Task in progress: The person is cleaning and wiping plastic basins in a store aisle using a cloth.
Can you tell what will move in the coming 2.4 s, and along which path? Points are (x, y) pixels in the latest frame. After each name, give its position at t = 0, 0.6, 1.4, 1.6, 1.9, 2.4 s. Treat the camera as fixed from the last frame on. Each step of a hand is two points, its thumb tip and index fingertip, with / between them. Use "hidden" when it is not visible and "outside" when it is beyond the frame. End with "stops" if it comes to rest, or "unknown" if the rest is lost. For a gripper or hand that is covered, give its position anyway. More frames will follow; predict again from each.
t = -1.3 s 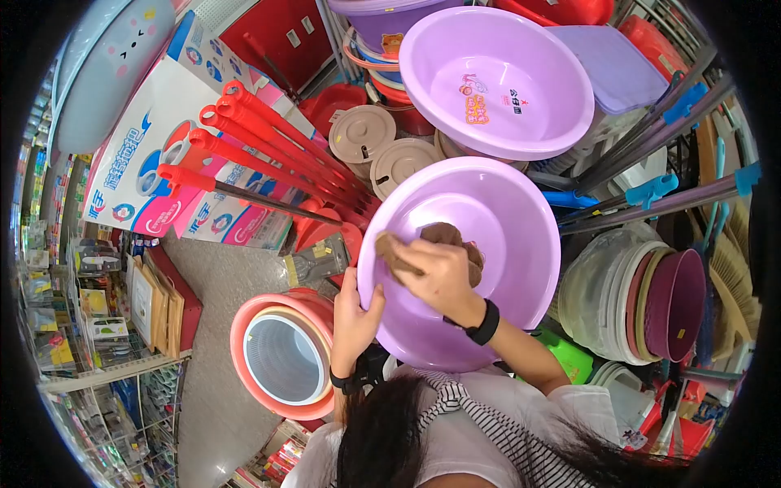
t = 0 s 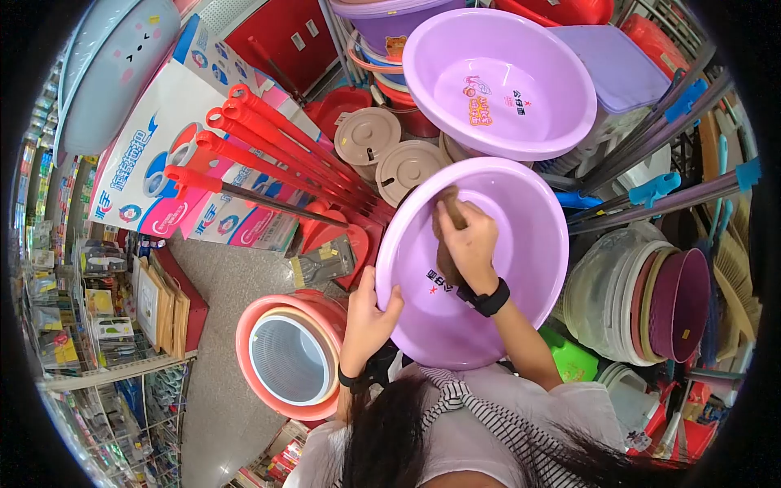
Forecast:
brown cloth: (448, 238) (470, 235) (503, 256) (522, 282) (478, 300) (484, 242)
right hand: (446, 205)/(452, 213) (470, 204)/(476, 210) (499, 225)/(498, 227) (496, 262)/(495, 264) (446, 327)/(444, 322) (492, 193)/(497, 202)

